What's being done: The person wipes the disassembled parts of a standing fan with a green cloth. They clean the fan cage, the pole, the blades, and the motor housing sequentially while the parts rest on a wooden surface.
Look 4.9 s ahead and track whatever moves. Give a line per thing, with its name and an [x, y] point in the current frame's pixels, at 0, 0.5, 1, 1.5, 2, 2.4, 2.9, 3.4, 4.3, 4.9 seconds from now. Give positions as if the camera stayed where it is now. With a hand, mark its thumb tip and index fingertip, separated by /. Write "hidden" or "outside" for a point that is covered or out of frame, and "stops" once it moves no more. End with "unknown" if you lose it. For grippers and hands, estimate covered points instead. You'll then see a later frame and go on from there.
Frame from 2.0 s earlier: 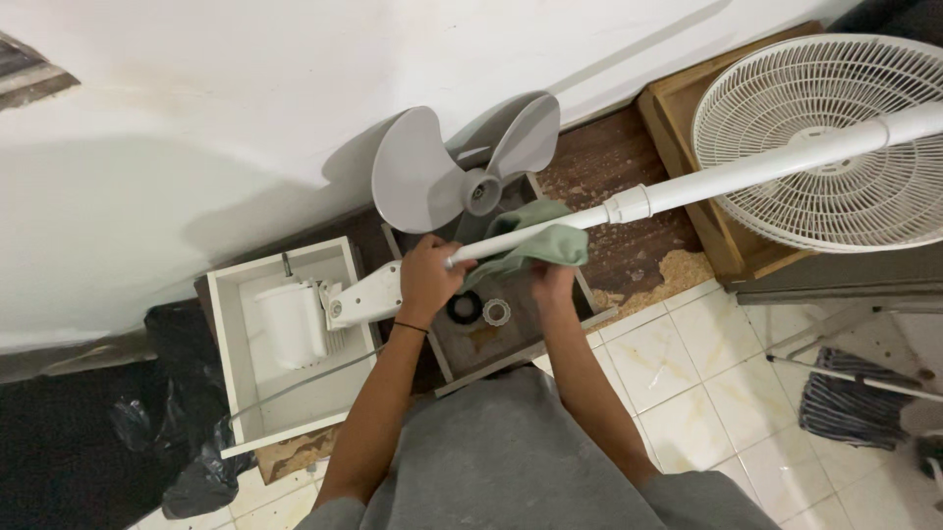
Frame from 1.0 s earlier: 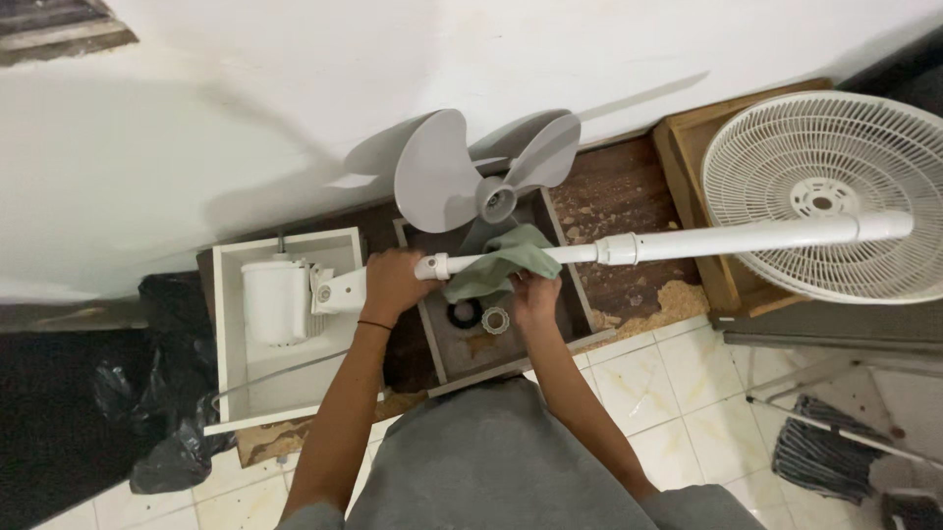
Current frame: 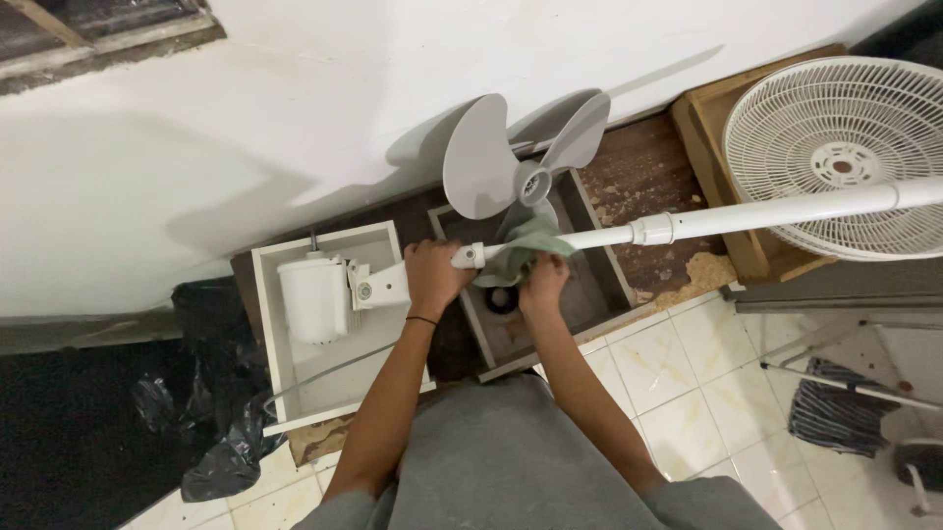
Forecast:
white fan pole with motor housing: [553, 244] [544, 247] [543, 241] [547, 250] [543, 239] [545, 240] [541, 235] [537, 232] [536, 236] [533, 240]
green cloth: [523, 253] [536, 252] [502, 256] [541, 254] [509, 258] [471, 270] [445, 262] [441, 260] [450, 273] [444, 281]
left hand: [471, 268]/[460, 261] [464, 269]/[451, 260] [452, 262]/[454, 245] [466, 271]/[455, 254] [459, 269]/[451, 251] [459, 261]/[449, 243] [424, 298]/[397, 248] [427, 297]/[398, 248] [422, 300]/[396, 250] [400, 292]/[396, 250]
right hand: [541, 246]/[542, 243] [566, 243]/[564, 241] [494, 257]/[499, 248] [576, 236]/[577, 234] [515, 256]/[515, 251] [479, 278]/[466, 263] [461, 272]/[460, 241] [451, 272]/[446, 239] [452, 262]/[451, 248] [449, 284]/[432, 257]

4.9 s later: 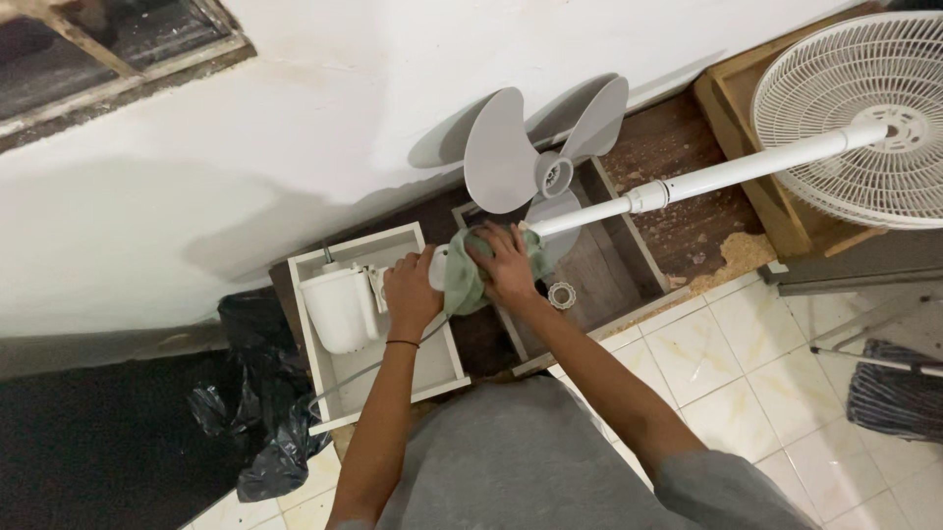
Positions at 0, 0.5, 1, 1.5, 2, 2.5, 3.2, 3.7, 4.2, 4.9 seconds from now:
white fan pole with motor housing: [567, 222] [559, 207] [567, 233] [585, 223] [595, 237] [605, 281] [602, 249] [589, 247] [585, 244] [579, 233]
green cloth: [482, 269] [514, 280] [516, 294] [510, 291] [512, 295] [516, 308] [511, 300] [503, 300] [504, 287] [625, 294]
left hand: [439, 284]/[432, 243] [455, 284]/[430, 239] [461, 309]/[434, 261] [475, 304]/[449, 264] [481, 312]/[459, 272] [477, 340]/[475, 283] [477, 329]/[458, 284] [456, 314]/[449, 291] [456, 299]/[450, 272] [449, 291]/[444, 264]
right hand: [487, 273]/[468, 247] [529, 295]/[512, 269] [533, 288]/[515, 279] [515, 289]/[523, 261] [513, 273]/[501, 256] [505, 278]/[494, 264] [517, 275]/[506, 267] [508, 286]/[519, 272] [510, 274]/[511, 255] [624, 290]/[626, 275]

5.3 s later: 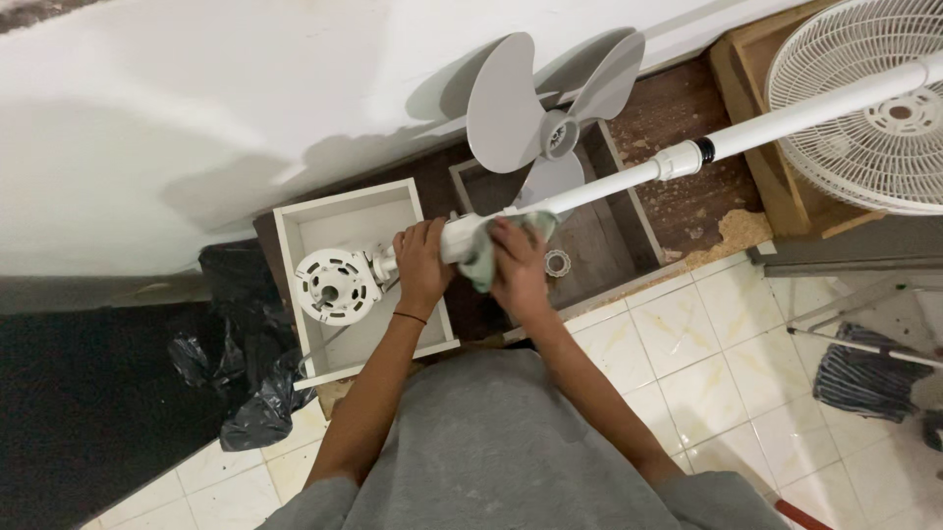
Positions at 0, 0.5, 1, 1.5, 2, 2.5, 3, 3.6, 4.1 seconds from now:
white fan pole with motor housing: [584, 194] [583, 191] [586, 194] [577, 197] [582, 213] [579, 206] [572, 209] stops
green cloth: [497, 243] [485, 244] [483, 244] [484, 242] [493, 248] [494, 248] [487, 244] [478, 240] [473, 237]
left hand: [446, 257]/[443, 220] [446, 254]/[430, 216] [443, 266]/[441, 227] [451, 257]/[440, 227] [448, 261]/[445, 237] [454, 268]/[447, 245] [448, 271]/[447, 245] [425, 273]/[416, 238] [433, 273]/[421, 229]
right hand: [486, 262]/[487, 238] [487, 277]/[479, 241] [481, 281]/[469, 243] [472, 283]/[459, 246] [489, 280]/[473, 247] [480, 274]/[465, 253] [471, 281]/[459, 226] [456, 275]/[443, 226] [457, 269]/[446, 226]

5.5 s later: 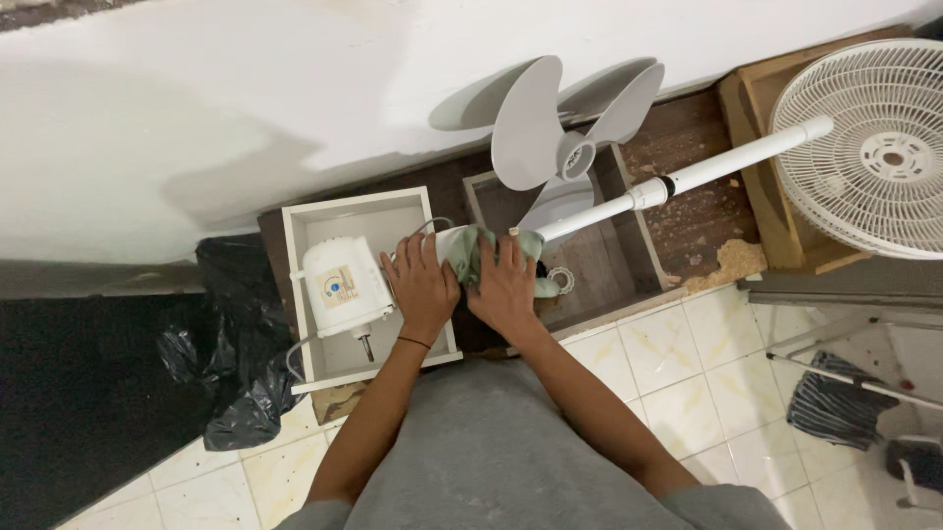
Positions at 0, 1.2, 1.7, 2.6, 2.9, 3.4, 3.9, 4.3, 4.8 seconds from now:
right hand: [472, 283]/[485, 234] [460, 251]/[468, 224] [464, 291]/[466, 275] [480, 306]/[474, 263] [469, 297]/[457, 258] [474, 277]/[487, 240] [455, 256]/[461, 233] [463, 262]/[473, 225] [481, 271]/[488, 244]

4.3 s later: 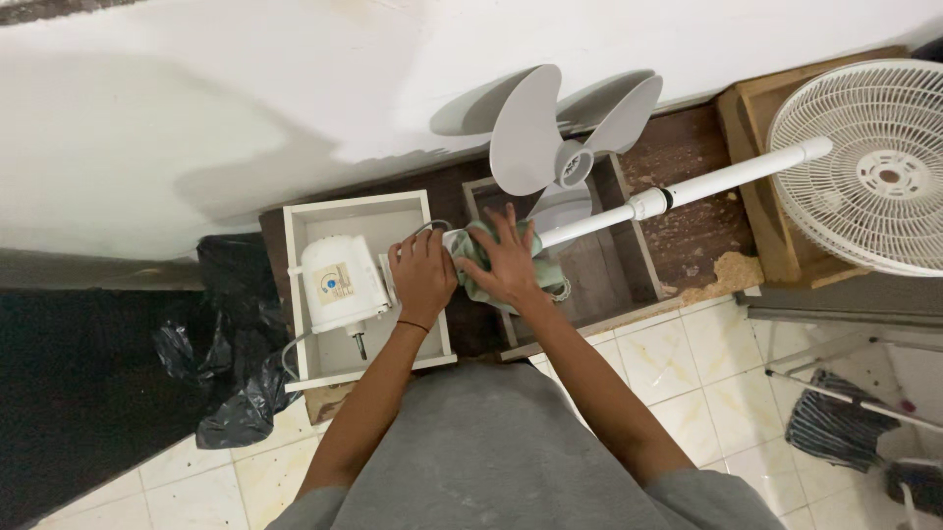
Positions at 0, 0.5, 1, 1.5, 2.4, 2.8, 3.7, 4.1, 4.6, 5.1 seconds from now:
green cloth: [504, 262] [507, 261] [502, 252] [503, 255] [505, 254] [511, 254] [521, 244] [507, 259] [503, 263] [514, 254]
left hand: [444, 247]/[438, 228] [441, 248]/[438, 230] [443, 247]/[439, 228] [443, 249]/[440, 228] [440, 246]/[438, 226] [442, 247]/[438, 226] [442, 250]/[438, 230] [440, 250]/[436, 229] [436, 249]/[433, 228] [459, 271]/[434, 231]
right hand: [459, 263]/[470, 227] [477, 272]/[485, 246] [462, 280]/[456, 255] [460, 282]/[456, 246] [477, 286]/[463, 261] [487, 268]/[486, 244] [515, 269]/[503, 249] [475, 282]/[459, 265] [477, 280]/[471, 261] [491, 273]/[484, 255]

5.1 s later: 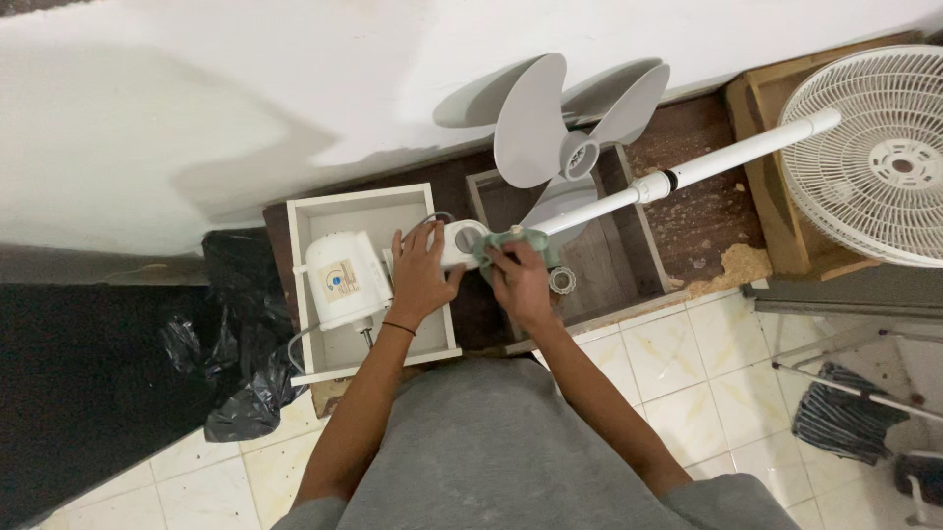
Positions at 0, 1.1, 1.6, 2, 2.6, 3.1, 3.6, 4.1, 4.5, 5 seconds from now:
white fan pole with motor housing: [575, 216] [563, 196] [568, 206] [569, 202] [573, 207] [570, 203] [565, 204] [566, 202] [554, 205] [566, 207]
green cloth: [519, 249] [513, 253] [512, 234] [510, 233] [519, 265] [516, 253] [505, 230] [476, 255] [467, 262] [463, 267]
left hand: [463, 265]/[438, 224] [446, 266]/[435, 223] [458, 267]/[438, 223] [459, 266]/[437, 222] [445, 262]/[440, 218] [456, 264]/[438, 221] [460, 266]/[436, 221] [443, 271]/[425, 213] [405, 297]/[378, 252] [410, 298]/[386, 259]
right hand: [495, 267]/[488, 249] [472, 277]/[458, 259] [479, 237]/[464, 221] [484, 237]/[472, 218] [453, 264]/[450, 255] [482, 255]/[478, 251] [470, 221]/[462, 214] [462, 247]/[461, 236] [436, 304]/[422, 271] [426, 300]/[403, 260]

